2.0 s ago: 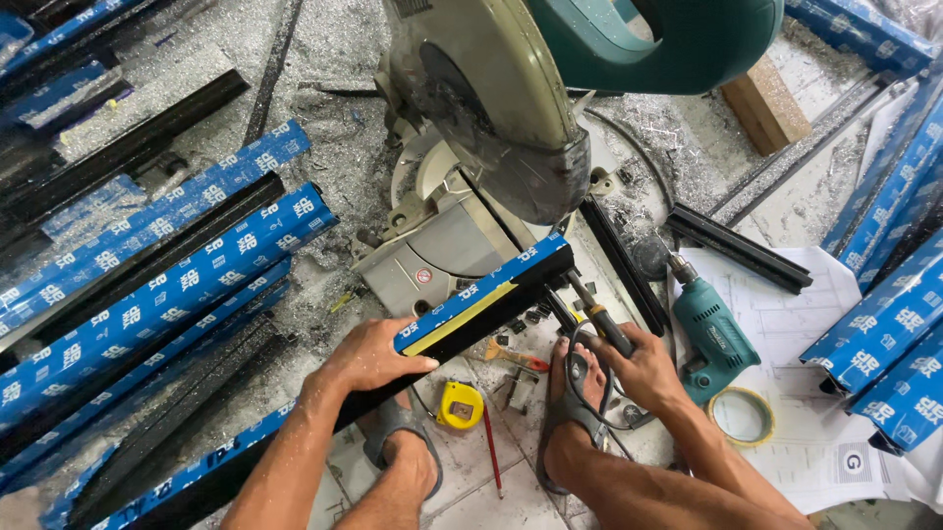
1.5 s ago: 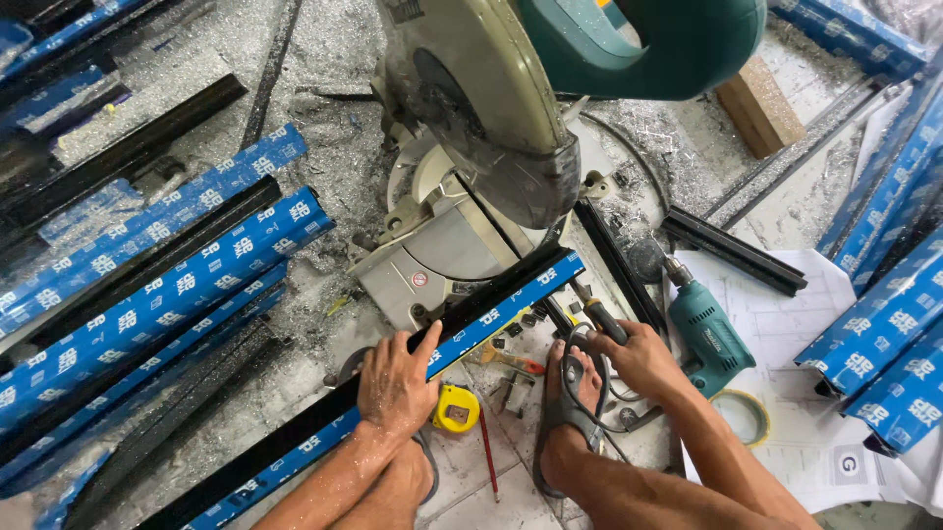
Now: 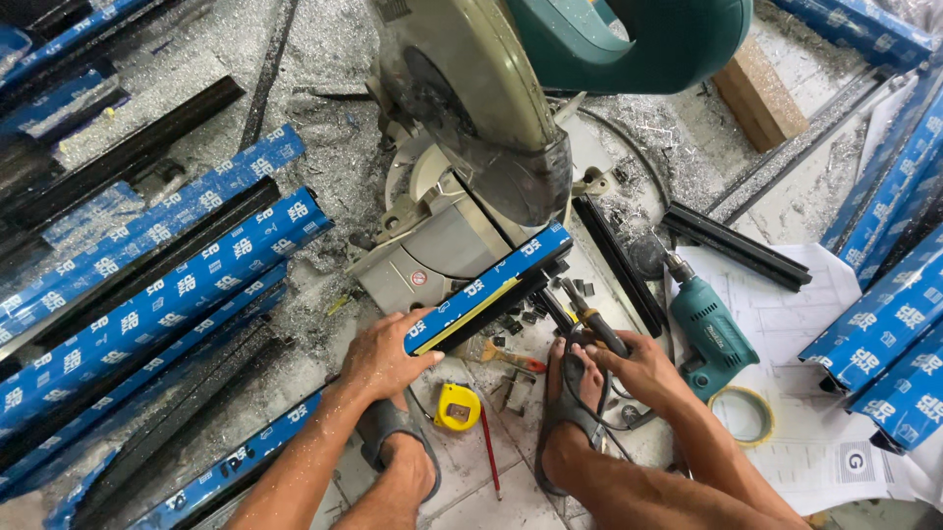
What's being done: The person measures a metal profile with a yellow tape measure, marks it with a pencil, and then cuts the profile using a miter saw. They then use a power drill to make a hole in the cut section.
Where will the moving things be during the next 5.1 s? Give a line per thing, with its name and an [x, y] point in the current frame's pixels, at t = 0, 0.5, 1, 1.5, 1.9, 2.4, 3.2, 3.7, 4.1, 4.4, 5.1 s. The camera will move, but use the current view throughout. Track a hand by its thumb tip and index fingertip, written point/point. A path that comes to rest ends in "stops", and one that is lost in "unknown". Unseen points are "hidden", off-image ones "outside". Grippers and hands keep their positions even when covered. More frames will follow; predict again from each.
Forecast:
long black metal profile with blue film and yellow tape: [336, 400] [330, 409] [349, 407] [348, 405] [343, 412] [323, 402] [290, 406] [263, 421] [251, 425] [265, 413] [236, 448]
pliers with yellow and black handles: [592, 319] [588, 313] [589, 312] [597, 319] [588, 308] [623, 313] [609, 322] [598, 329] stops
small black profile offcut: [517, 392] [517, 392] [517, 392] [517, 392] [517, 392] [517, 392] [517, 392] [517, 392] [517, 392] [517, 392] [495, 341]
left hand: [436, 356]/[431, 309] [438, 364]/[436, 313] [446, 365]/[440, 318] [440, 374]/[443, 329] [442, 366]/[443, 314] [411, 349]/[391, 353] [309, 440]/[283, 386] [269, 458]/[251, 406] [258, 466]/[243, 413] [294, 446]/[256, 383] [349, 408]/[321, 353]
right hand: [585, 354]/[592, 355] [581, 338]/[591, 341] [581, 347]/[591, 357] [592, 350]/[601, 353] [584, 335]/[592, 340] [618, 340]/[628, 335] [525, 273]/[531, 250] [496, 280]/[507, 255] [478, 285]/[489, 258] [495, 367]/[502, 323] [507, 356]/[498, 310]

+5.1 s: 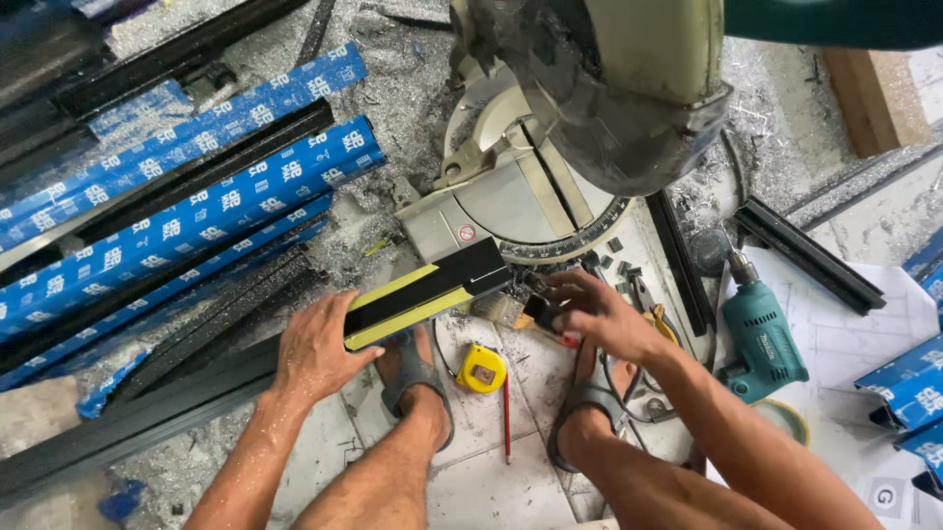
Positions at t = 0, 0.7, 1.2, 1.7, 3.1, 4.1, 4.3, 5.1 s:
long black metal profile with blue film and yellow tape: [265, 371] [250, 371] [245, 373] [253, 368] [241, 374] stops
red pencil: [507, 417] [507, 417] [507, 427] [506, 407] [515, 307] [493, 305] [499, 299] [507, 297]
small black profile offcut: [541, 311] [486, 265] stops
left hand: [377, 351]/[357, 292] [500, 296]/[483, 229] [501, 293]/[483, 221] [499, 295]/[480, 221] [492, 289]/[475, 227] [477, 283]/[475, 226] [480, 284]/[476, 225] [488, 285]/[476, 227]
right hand: [553, 328]/[548, 279] [536, 241]/[534, 258] [525, 406]/[513, 408] [535, 396]/[538, 395] [487, 292]/[482, 284] [471, 291]/[471, 284] [475, 289]/[477, 284] [484, 284]/[478, 282]

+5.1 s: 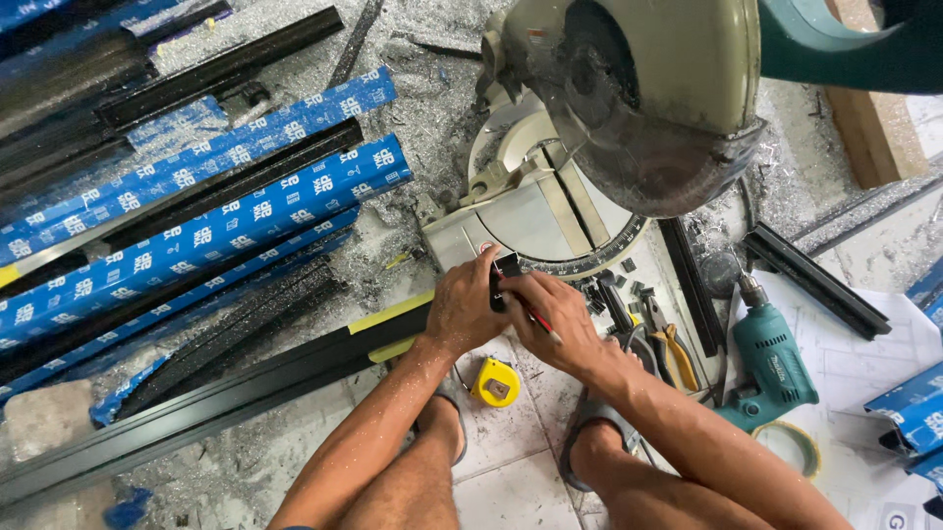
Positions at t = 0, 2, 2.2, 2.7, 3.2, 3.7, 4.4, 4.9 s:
long black metal profile with blue film and yellow tape: [265, 383] [292, 323] [290, 325] [297, 324] stops
red pencil: [530, 311] [523, 406] stops
small black profile offcut: [505, 274] [556, 421] stops
Makita miter saw with teal handle: [641, 96] [633, 79] [640, 97] [631, 137] [631, 140] stops
left hand: [509, 299]/[499, 243] [445, 279]/[413, 223] [444, 281]/[414, 221] [446, 280]/[415, 229] [448, 282]/[415, 235] stops
right hand: [510, 297]/[503, 295] [811, 4]/outside [815, 57]/outside [779, 185]/[860, 56] [777, 197]/[853, 79] [772, 199]/[845, 86] stops

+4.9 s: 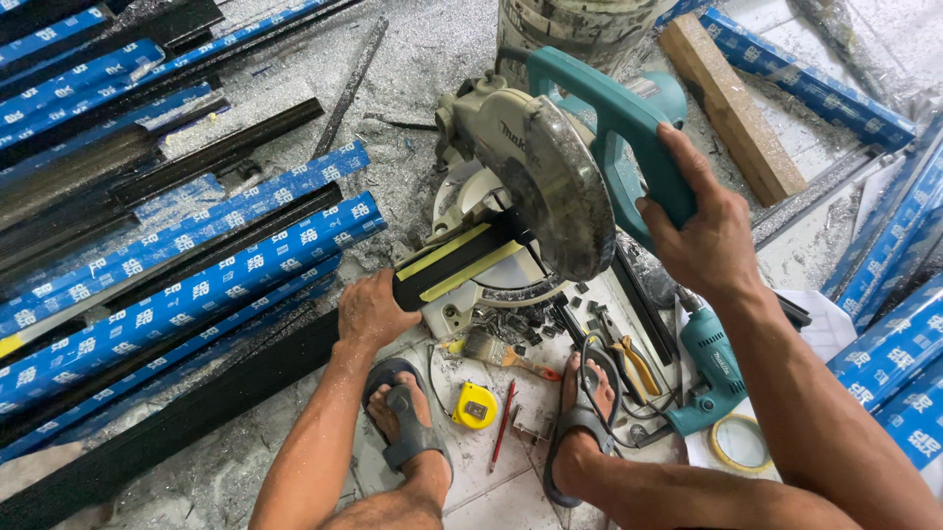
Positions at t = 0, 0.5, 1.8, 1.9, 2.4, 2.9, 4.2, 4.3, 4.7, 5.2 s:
right hand: [647, 201]/[666, 122] [646, 203]/[666, 125] [647, 202]/[667, 123] [647, 202]/[665, 123] [660, 195]/[683, 111] [663, 196]/[685, 114] stops

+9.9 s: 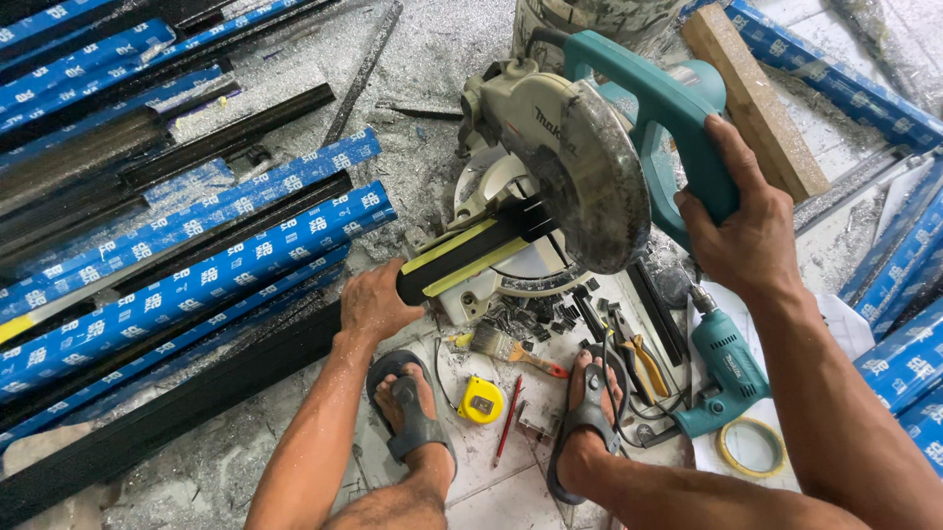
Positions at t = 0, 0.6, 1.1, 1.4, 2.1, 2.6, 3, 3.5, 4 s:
left hand: [421, 307]/[402, 258] [425, 306]/[403, 258] [426, 304]/[404, 255] [428, 304]/[406, 255] [434, 302]/[408, 249] stops

